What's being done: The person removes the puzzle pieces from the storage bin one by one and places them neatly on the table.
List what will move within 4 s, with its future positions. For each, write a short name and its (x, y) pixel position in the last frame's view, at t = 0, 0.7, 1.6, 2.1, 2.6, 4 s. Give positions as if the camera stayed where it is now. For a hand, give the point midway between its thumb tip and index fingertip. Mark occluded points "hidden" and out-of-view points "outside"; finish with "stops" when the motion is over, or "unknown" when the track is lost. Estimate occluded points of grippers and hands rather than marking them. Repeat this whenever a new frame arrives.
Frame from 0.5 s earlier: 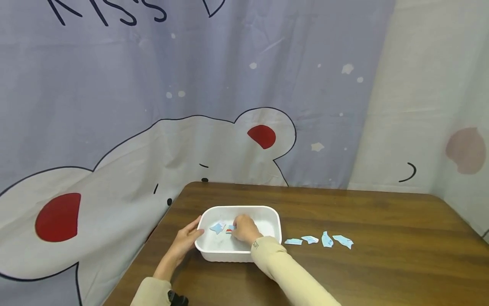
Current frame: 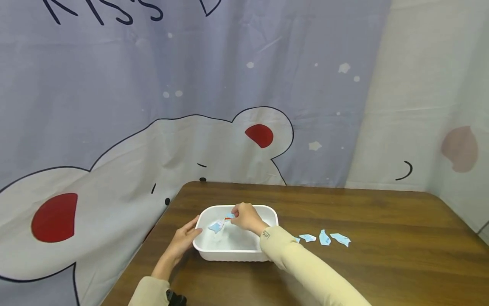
blue puzzle piece with red stripe: (230, 218) (274, 202) (348, 226) (361, 238) (361, 241) (361, 243)
right hand: (230, 217) (275, 202) (346, 227) (360, 237) (359, 241) (287, 207)

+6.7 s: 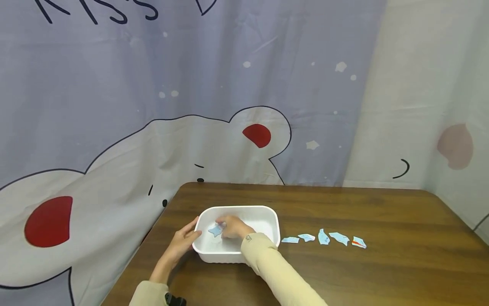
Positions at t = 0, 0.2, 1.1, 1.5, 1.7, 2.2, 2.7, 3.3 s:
light blue puzzle piece: (216, 229) (217, 231) (216, 231) (216, 231) (213, 230) (218, 228) (223, 221) (241, 213)
right hand: (218, 229) (220, 230) (218, 232) (218, 231) (217, 231) (219, 228) (224, 222) (242, 214)

